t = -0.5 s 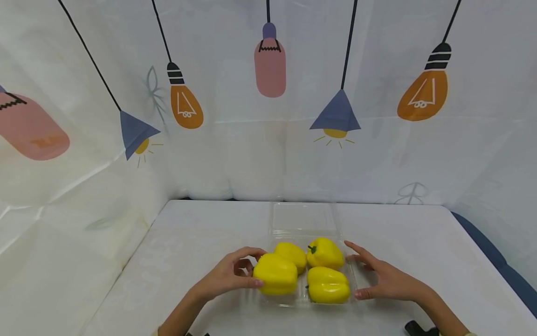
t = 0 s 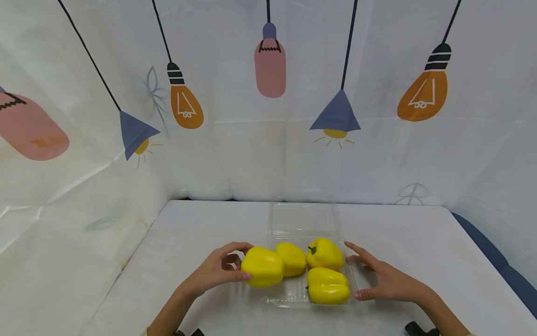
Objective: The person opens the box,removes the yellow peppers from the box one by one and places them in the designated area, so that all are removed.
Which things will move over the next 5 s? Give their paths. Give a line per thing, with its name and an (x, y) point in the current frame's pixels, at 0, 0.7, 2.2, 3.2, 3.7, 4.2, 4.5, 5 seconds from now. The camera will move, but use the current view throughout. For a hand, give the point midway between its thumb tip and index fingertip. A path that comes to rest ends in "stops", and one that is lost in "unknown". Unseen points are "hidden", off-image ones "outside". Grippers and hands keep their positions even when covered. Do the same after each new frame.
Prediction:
yellow bell pepper: (263, 267) (247, 255) (243, 252) stops
left hand: (251, 265) (235, 254) (233, 251) stops

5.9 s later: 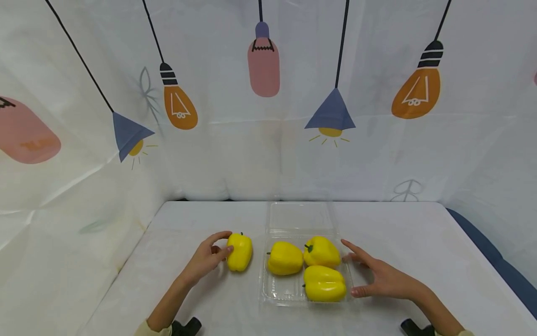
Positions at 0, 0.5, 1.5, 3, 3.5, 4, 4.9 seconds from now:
left hand: (231, 244) (230, 243) (264, 261) (308, 281) (315, 285) (319, 288) (321, 287)

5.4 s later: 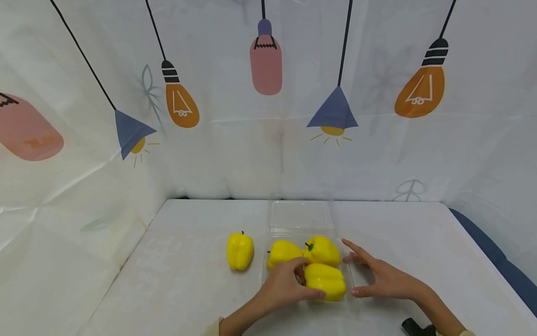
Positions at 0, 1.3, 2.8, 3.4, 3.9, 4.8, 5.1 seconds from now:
yellow bell pepper: (325, 282) (317, 277) (280, 260) (261, 254) (242, 248) (220, 241) (212, 240)
left hand: (320, 283) (310, 274) (272, 260) (252, 253) (234, 248) (211, 241) (202, 240)

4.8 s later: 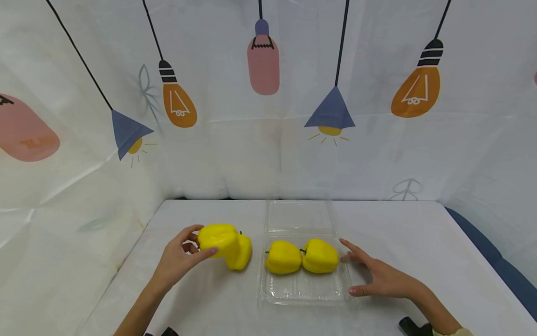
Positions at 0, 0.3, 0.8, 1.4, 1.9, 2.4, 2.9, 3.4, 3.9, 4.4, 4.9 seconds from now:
yellow bell pepper: (218, 241) (210, 240) (204, 241) (202, 245) (203, 246) (205, 248) stops
left hand: (208, 241) (200, 240) (194, 241) (192, 244) (194, 246) (197, 247) (196, 247) (195, 250) (190, 245) (195, 245) (195, 244)

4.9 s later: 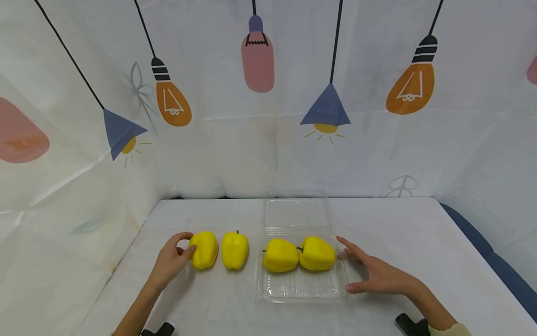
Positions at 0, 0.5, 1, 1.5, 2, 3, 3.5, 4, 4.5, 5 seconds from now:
left hand: (192, 244) (193, 242) (194, 240) (206, 242) (220, 243) (241, 244) (255, 243) (268, 247) (273, 251) (274, 253)

